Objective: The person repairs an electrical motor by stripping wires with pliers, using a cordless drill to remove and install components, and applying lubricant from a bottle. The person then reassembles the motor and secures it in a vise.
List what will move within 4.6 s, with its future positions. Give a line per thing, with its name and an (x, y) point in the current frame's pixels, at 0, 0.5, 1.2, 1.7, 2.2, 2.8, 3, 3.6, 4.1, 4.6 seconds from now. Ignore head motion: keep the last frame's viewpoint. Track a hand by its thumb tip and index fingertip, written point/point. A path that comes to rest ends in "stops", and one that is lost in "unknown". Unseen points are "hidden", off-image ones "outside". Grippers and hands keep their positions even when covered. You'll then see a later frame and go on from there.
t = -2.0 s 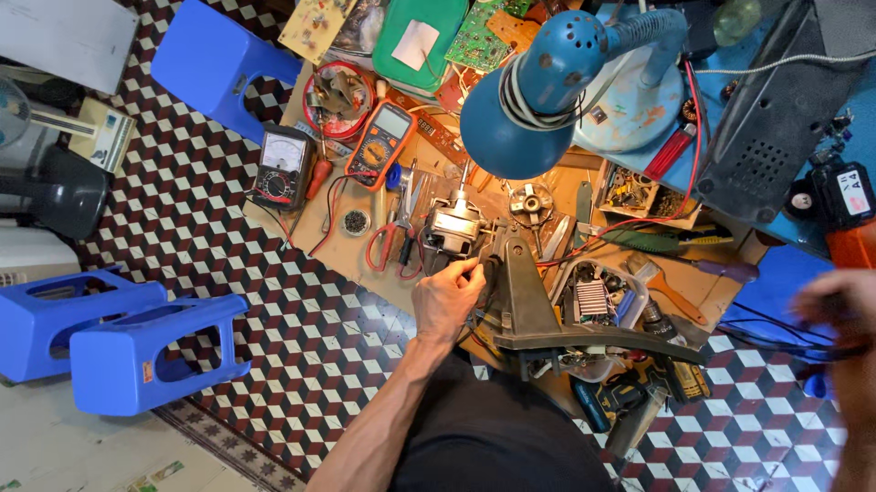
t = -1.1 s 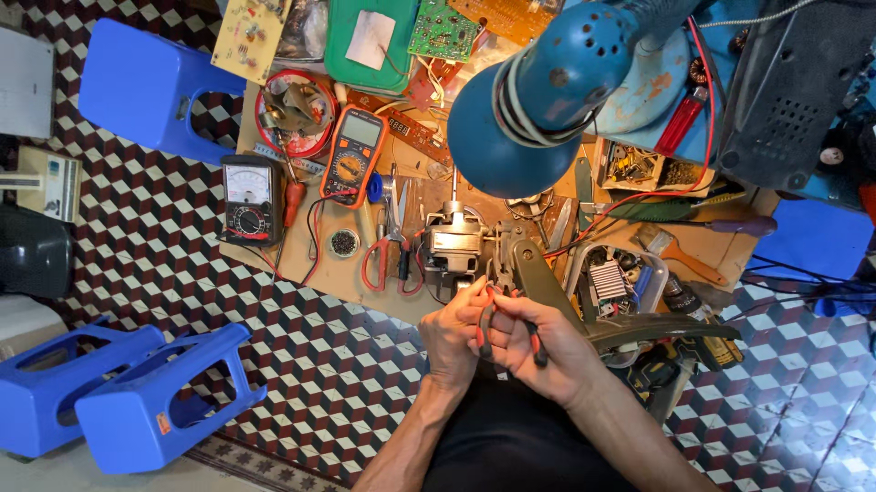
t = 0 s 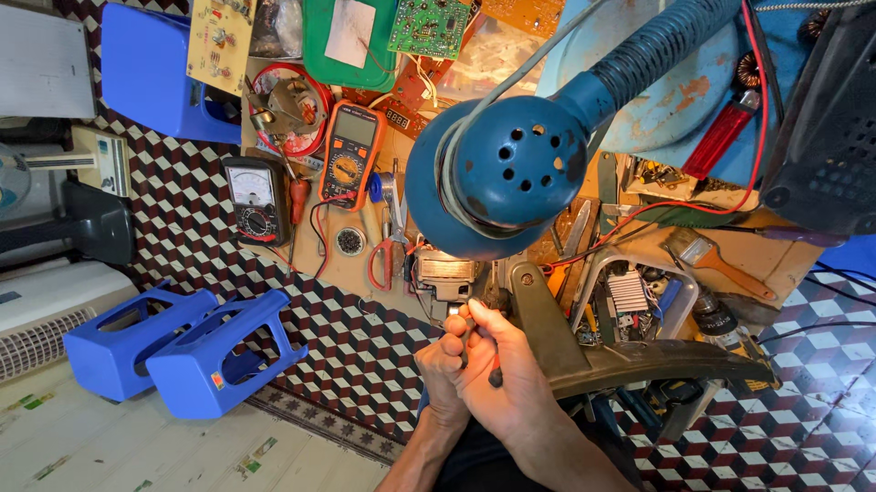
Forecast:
red-handled needle-nose pliers: (480, 342) (480, 348) (475, 330) (565, 283) (549, 267) (554, 248) (542, 249) (551, 251) (571, 251) (566, 253)
left hand: (478, 339)/(471, 347) (477, 341)/(476, 330) (484, 341)/(478, 337) (491, 303)/(484, 293) (500, 300)/(492, 289) (505, 291)/(497, 282) (503, 289)/(496, 282) (514, 284)/(512, 284) (524, 288)/(521, 286) (526, 285)/(524, 285)
right hand: (479, 305)/(467, 316) (482, 304)/(466, 320) (485, 304)/(462, 315) (575, 312)/(598, 307) (561, 294)/(586, 283) (563, 270)/(583, 267) (565, 268)/(589, 272) (574, 268)/(614, 289) (597, 269)/(629, 298) (579, 270)/(618, 290)

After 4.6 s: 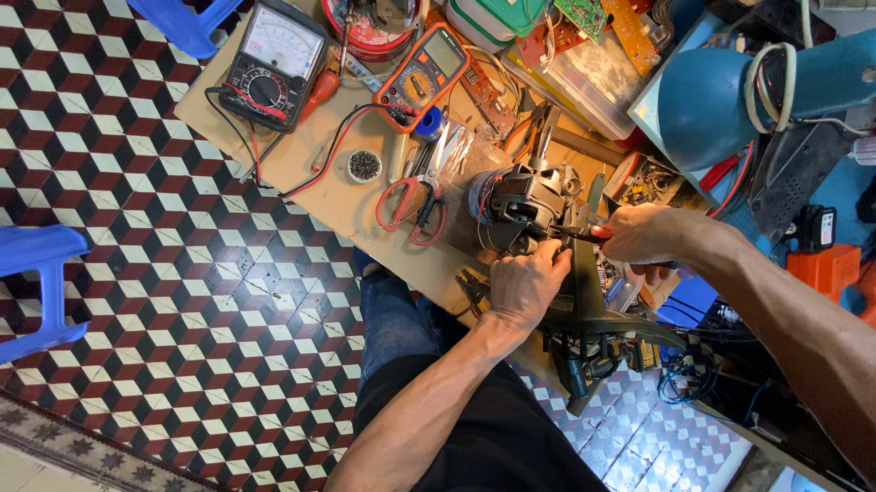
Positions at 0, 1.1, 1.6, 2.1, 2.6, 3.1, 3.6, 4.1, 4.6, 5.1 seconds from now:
red-handled needle-nose pliers: (598, 235) (592, 251) (592, 256) (572, 257) (553, 257) (557, 335) (485, 330) (492, 324) stops
left hand: (568, 251)/(558, 253) (596, 234)/(643, 245) (597, 238)/(641, 255) (590, 245)/(629, 273) (537, 241)/(558, 245) (526, 255)/(534, 259) (522, 253)/(527, 256) (519, 253)/(527, 252) (523, 233)/(543, 215) (505, 257)/(531, 235)
right hand: (609, 248)/(631, 266) (612, 267)/(621, 276) (608, 277)/(622, 287) (595, 277)/(610, 282) (562, 291)/(563, 299) (547, 356)/(543, 364) (494, 338)/(458, 324) (497, 332)/(466, 319) (496, 326)/(466, 324) (489, 323)/(463, 330)

